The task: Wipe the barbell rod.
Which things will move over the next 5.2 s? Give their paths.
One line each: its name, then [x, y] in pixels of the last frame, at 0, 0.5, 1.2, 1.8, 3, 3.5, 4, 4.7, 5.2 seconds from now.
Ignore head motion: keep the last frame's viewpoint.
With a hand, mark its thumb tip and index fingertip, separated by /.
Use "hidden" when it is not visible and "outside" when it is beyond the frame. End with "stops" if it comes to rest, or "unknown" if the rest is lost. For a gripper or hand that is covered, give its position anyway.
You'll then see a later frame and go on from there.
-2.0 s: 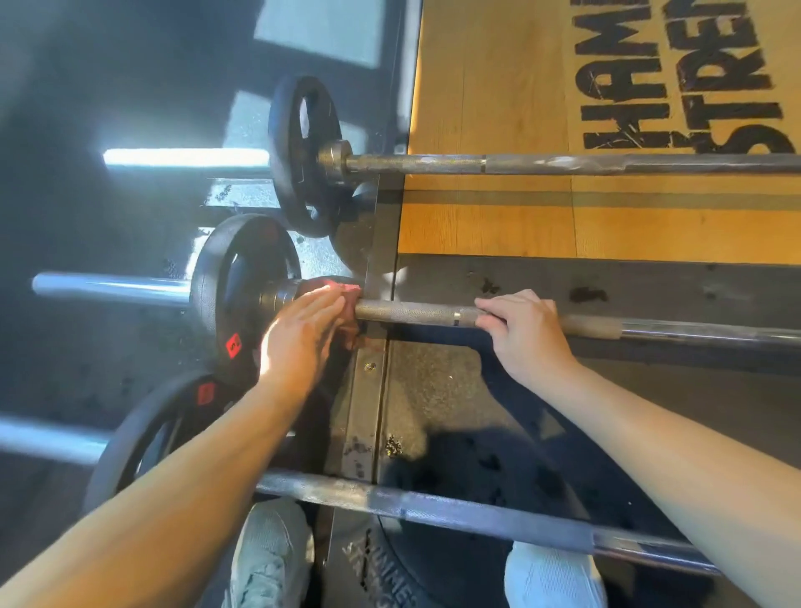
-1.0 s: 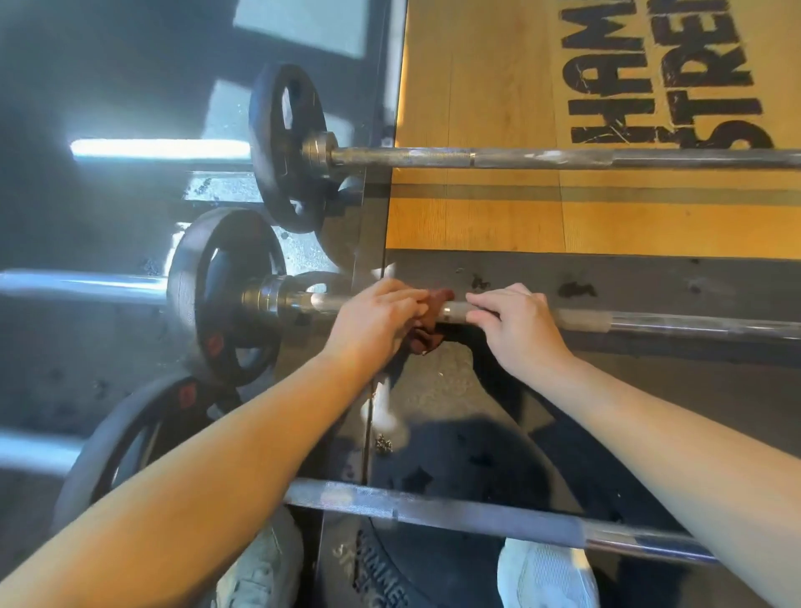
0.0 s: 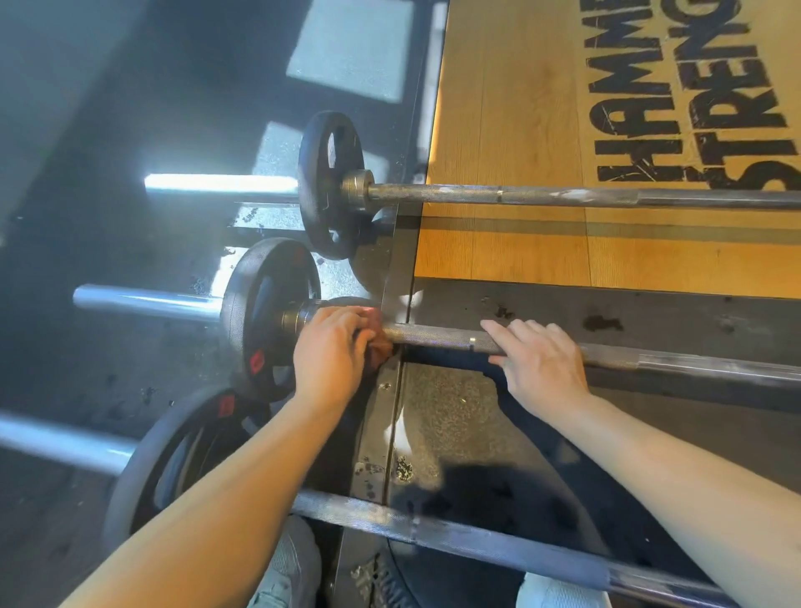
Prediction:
reddish-brown cloth: [373, 336] [383, 347] [404, 341] [395, 346] [415, 348] [395, 346] [383, 337] [368, 338] [385, 352]
left hand: [367, 333]/[368, 327] [369, 331]/[379, 319] [405, 331]/[412, 321] [436, 328]/[441, 325] [457, 361]/[462, 340] [439, 351]/[442, 325] [416, 353]/[421, 326] [360, 342]/[370, 318] [372, 343]/[380, 318]
right hand: [499, 359]/[492, 325] [494, 337]/[486, 320] [494, 336]/[485, 325] [494, 335]/[485, 323] [490, 356]/[495, 332] [489, 356]/[493, 330] [488, 356]/[492, 333] [499, 358]/[492, 332] [500, 356]/[490, 321]

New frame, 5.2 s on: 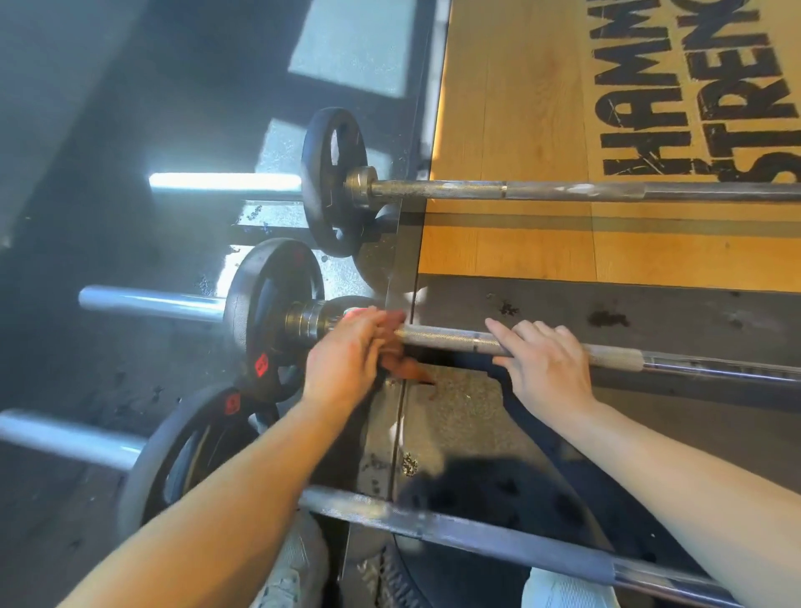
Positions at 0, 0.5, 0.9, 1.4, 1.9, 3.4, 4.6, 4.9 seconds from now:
reddish-brown cloth: [389, 349] [378, 343] [369, 331] [384, 338] [367, 338] [370, 328] [430, 343] [397, 331]
left hand: [377, 341]/[384, 315] [370, 341]/[376, 313] [357, 338]/[362, 318] [433, 348]/[435, 318] [408, 348]/[404, 318] [369, 329]/[370, 328] [418, 345]/[427, 314] [395, 324]/[391, 324]
right hand: [504, 352]/[495, 317] [502, 354]/[496, 321] [494, 344]/[482, 336] [505, 352]/[498, 321] [501, 352]/[498, 321] [499, 344]/[505, 354] [501, 349]/[506, 320] [505, 354]/[512, 304]

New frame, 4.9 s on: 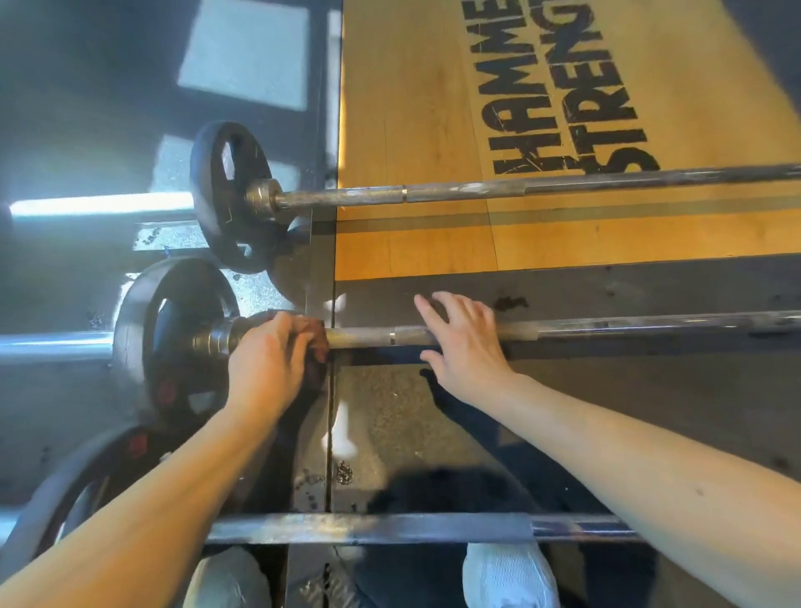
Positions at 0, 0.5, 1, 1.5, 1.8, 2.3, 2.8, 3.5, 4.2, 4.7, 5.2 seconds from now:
reddish-brown cloth: [313, 338] [458, 349] [456, 325] [445, 331] [512, 331] [499, 323] [477, 320] [513, 325] [401, 327] [416, 327] [311, 333]
left hand: [310, 333]/[307, 333] [426, 325]/[435, 321] [358, 341]/[350, 327] [372, 353]/[355, 330] [384, 353]/[366, 329] [388, 351]/[367, 332] [391, 349]/[367, 328] [377, 348]/[368, 330] [331, 345]/[326, 331] [322, 343]/[319, 328] [294, 345]/[290, 331]
right hand: [421, 347]/[423, 298] [491, 330]/[492, 313] [425, 348]/[415, 324] [431, 359]/[419, 359] [480, 354]/[478, 355] [488, 343]/[481, 319] [476, 341]/[470, 323] [519, 346]/[508, 331] [423, 347]/[407, 318] [427, 350]/[406, 308] [325, 342]/[299, 317]

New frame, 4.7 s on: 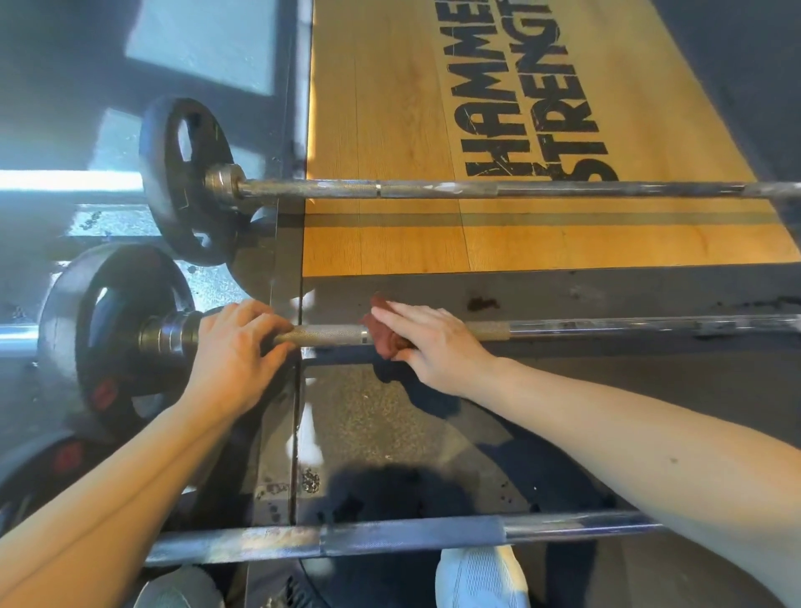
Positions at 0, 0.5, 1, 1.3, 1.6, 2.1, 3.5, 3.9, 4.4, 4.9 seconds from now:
reddish-brown cloth: [388, 327] [275, 332] [369, 330] [231, 338] [298, 336] [407, 324] [364, 436] [343, 488] [322, 436] [201, 454]
left hand: [287, 343]/[284, 327] [255, 345]/[251, 330] [256, 343]/[246, 329] [184, 357]/[188, 332] [199, 352]/[194, 330] [346, 358]/[329, 303] [300, 466]/[263, 403] [240, 438]/[262, 465] [10, 353]/[106, 351] outside/[63, 377]
right hand: [399, 351]/[378, 307] [291, 342]/[263, 314] [393, 347]/[365, 318] [260, 348]/[227, 326] [355, 349]/[318, 348] [421, 336]/[402, 299] [390, 344]/[354, 337] [338, 403]/[321, 368] [451, 374]/[396, 348] [286, 434]/[284, 427]

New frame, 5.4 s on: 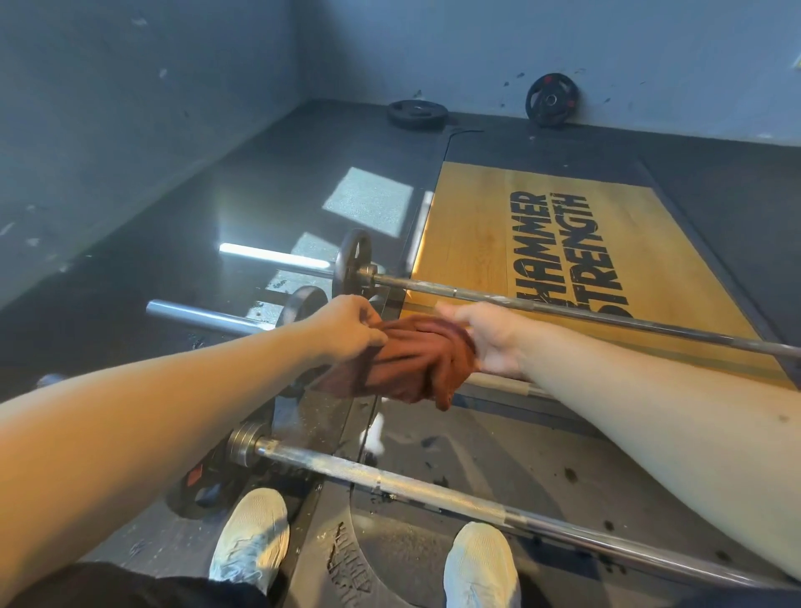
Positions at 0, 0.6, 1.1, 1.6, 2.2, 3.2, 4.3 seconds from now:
reddish-brown cloth: [408, 360] [398, 376] [400, 366] [398, 368] [445, 362] [547, 354] [528, 386]
left hand: [386, 335]/[377, 331] [356, 322]/[360, 320] [351, 312]/[349, 321] [344, 347]/[333, 328] [431, 306]/[425, 339] [459, 370]/[455, 364] [456, 375]/[449, 371]
right hand: [433, 311]/[432, 329] [452, 374]/[447, 363] [465, 346]/[469, 336] [450, 355]/[449, 351] [456, 303]/[455, 316] [543, 334]/[533, 341] [536, 400]/[531, 390]

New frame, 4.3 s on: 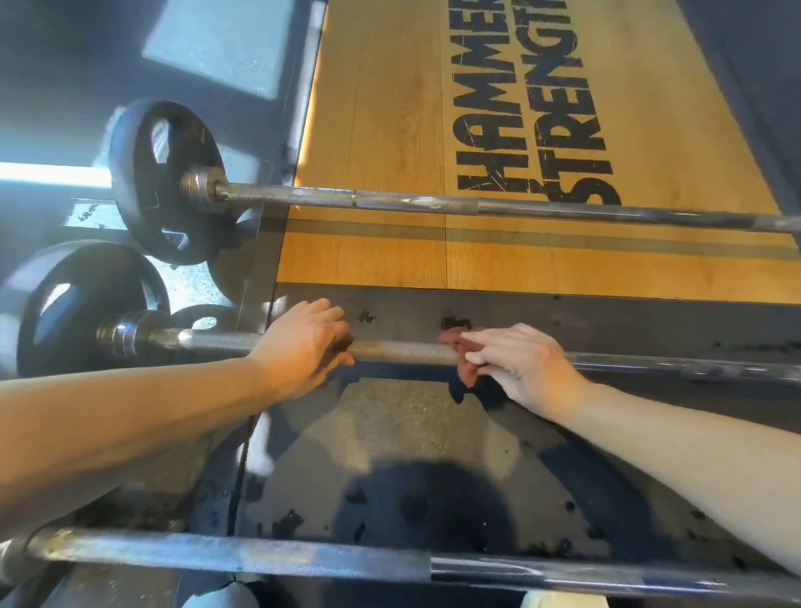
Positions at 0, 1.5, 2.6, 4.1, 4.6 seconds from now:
reddish-brown cloth: [467, 353] [481, 354] [403, 352] [284, 340] [250, 345]
left hand: [356, 356]/[347, 349] [414, 362]/[389, 344] [289, 359]/[299, 342] [203, 350]/[195, 338] [168, 353]/[181, 343]
right hand: [479, 373]/[471, 361] [485, 369]/[474, 360] [426, 382]/[417, 378] [309, 369]/[299, 370] [267, 363]/[250, 347]

